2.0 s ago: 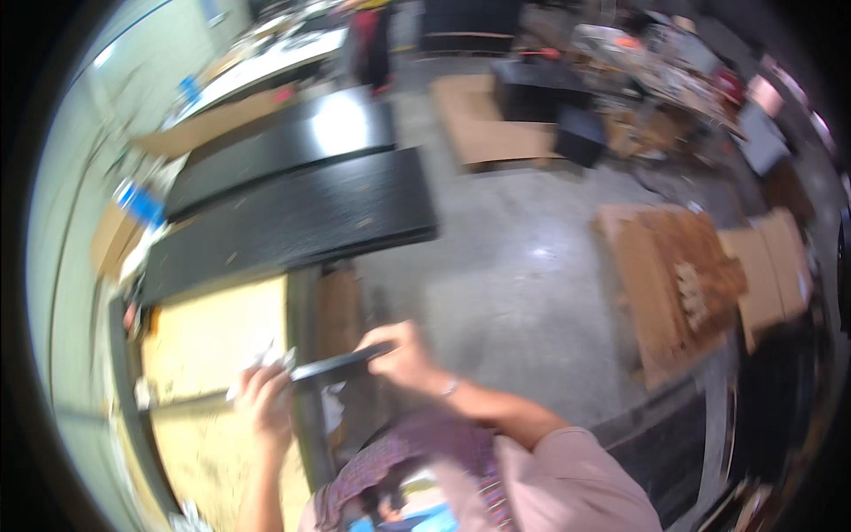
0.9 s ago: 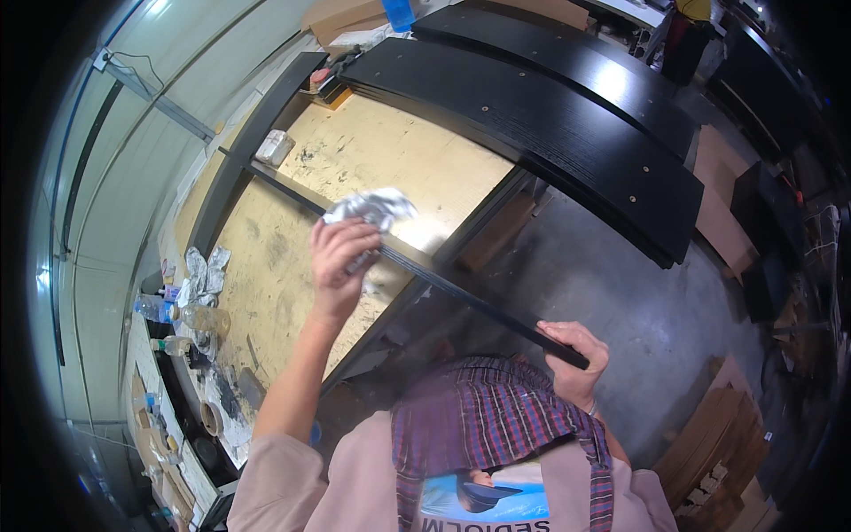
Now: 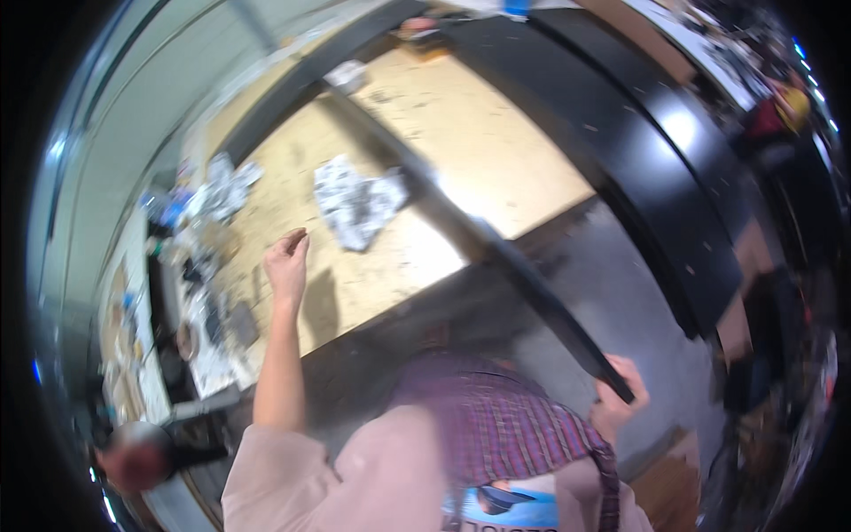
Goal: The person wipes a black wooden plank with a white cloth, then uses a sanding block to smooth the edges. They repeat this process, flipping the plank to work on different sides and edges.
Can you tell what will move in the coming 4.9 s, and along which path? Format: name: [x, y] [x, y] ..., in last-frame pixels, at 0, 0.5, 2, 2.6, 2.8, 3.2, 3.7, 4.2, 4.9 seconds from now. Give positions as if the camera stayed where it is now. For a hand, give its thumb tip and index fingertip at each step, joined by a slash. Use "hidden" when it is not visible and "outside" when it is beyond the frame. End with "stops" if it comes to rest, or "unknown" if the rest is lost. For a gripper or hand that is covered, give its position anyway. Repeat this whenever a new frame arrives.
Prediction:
long black wooden plank: [459, 223] [461, 199] [489, 242] [490, 242] [491, 248] [481, 222] [474, 213] [503, 250] [474, 250]
thin dark scraper blade: [257, 283] [258, 272] [526, 243] [546, 271] [552, 280] [544, 276] [534, 270] [523, 265] hidden
left hand: [305, 237]/[302, 230] [255, 282]/[255, 283] [490, 246]/[500, 240] [504, 257]/[507, 260] [518, 272]/[522, 274] [519, 266]/[522, 270] [500, 255]/[506, 257] [484, 264]/[488, 263] [481, 285]/[488, 288]
right hand: [601, 381]/[606, 364] [607, 387]/[612, 370] [585, 371]/[601, 354] [584, 371]/[599, 357] [580, 372]/[596, 358] [584, 370]/[595, 360] [579, 381]/[594, 358] [572, 385]/[586, 362] [573, 378]/[583, 369]

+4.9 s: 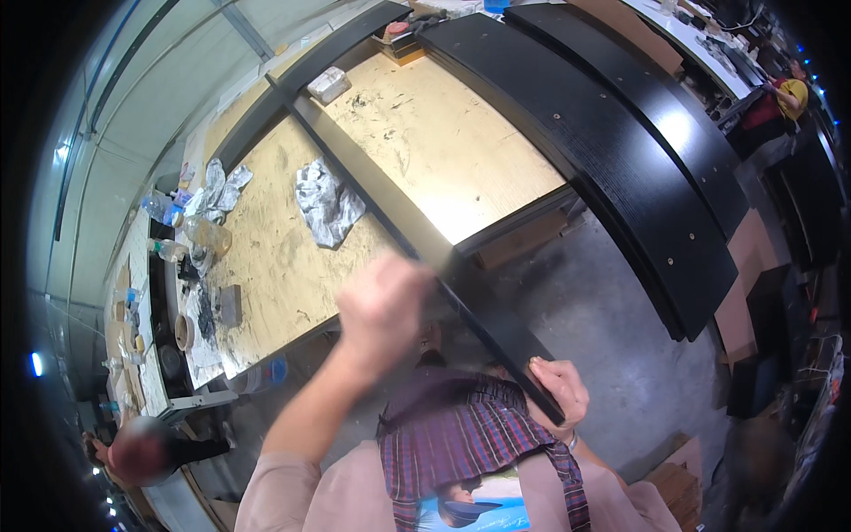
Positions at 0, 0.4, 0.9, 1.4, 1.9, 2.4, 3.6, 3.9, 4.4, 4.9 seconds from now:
long black wooden plank: [419, 242] [417, 246] [425, 238] [423, 226] [421, 246] [410, 241] [411, 255] [414, 259] [429, 241] [440, 235]
thin dark scraper blade: hidden hidden [423, 251] [460, 263] [466, 298] [413, 258] [455, 373] [445, 331] [422, 241] [435, 255]
left hand: [415, 274]/[419, 277] [393, 262]/[400, 257] [421, 257]/[420, 244] [446, 262]/[442, 255] [450, 291]/[445, 285] [407, 267]/[405, 258] [451, 377]/[454, 377] [449, 373]/[452, 373] [418, 250]/[415, 238] [461, 281]/[469, 283]
right hand: [530, 376]/[535, 366] [526, 378]/[536, 367] [532, 375]/[544, 359] [539, 370]/[552, 354] [535, 373]/[542, 361] [530, 380]/[535, 368] [508, 390]/[500, 382] [507, 390]/[498, 382] [543, 369]/[544, 344] [547, 361]/[549, 335]

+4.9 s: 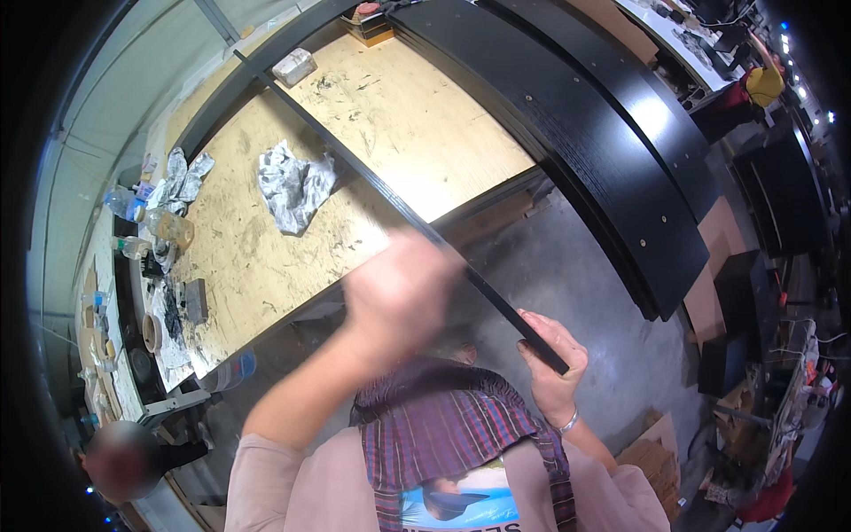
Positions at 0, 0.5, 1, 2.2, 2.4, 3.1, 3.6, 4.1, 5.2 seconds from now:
long black wooden plank: [410, 217] [399, 226] [395, 226] [397, 231] [404, 211] [414, 197] [408, 207] [394, 175] [355, 223]
stained white cloth: [294, 186] [294, 186] [294, 186] [294, 186] [294, 186] [300, 181] [339, 112] [484, 241] [262, 185]
thin dark scraper blade: [408, 237] [425, 253] hidden [472, 337] [300, 239] [242, 263] stops
left hand: [435, 264]/[443, 266] [409, 255]/[408, 256] [387, 244]/[388, 249] [455, 332]/[458, 332] [300, 245]/[300, 239] [306, 187]/[307, 175] [303, 111]/[300, 97] [432, 192]/[453, 188] [367, 301]/[374, 290]
right hand: [523, 343]/[526, 317] [514, 349]/[516, 326] [510, 352]/[513, 330] [512, 350]/[512, 326] [522, 342]/[525, 316] [537, 330]/[546, 308] [524, 323]/[529, 300] [536, 325]/[548, 306] [477, 376]/[479, 364]

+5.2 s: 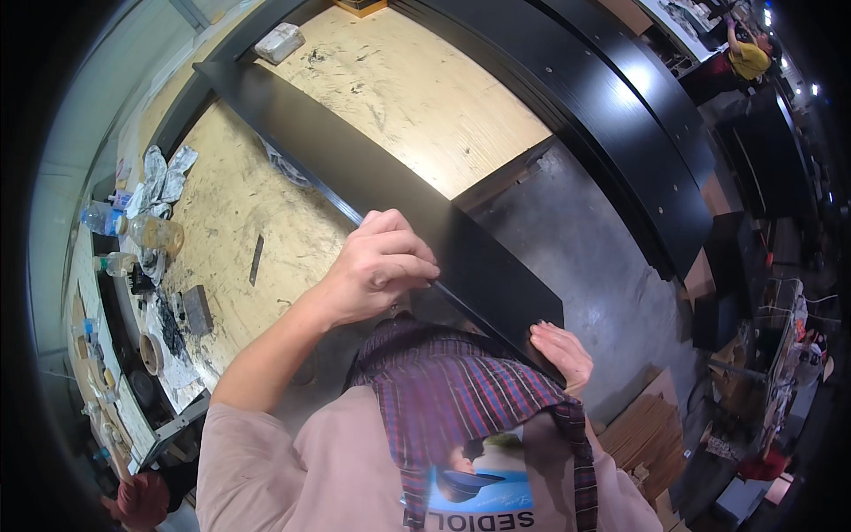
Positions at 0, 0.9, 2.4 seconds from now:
left hand: [423, 287]/[433, 274] [415, 295]/[418, 285] [277, 228]/[273, 219]
right hand: [531, 349]/[535, 337] [525, 350]/[526, 340] [556, 332]/[562, 291]

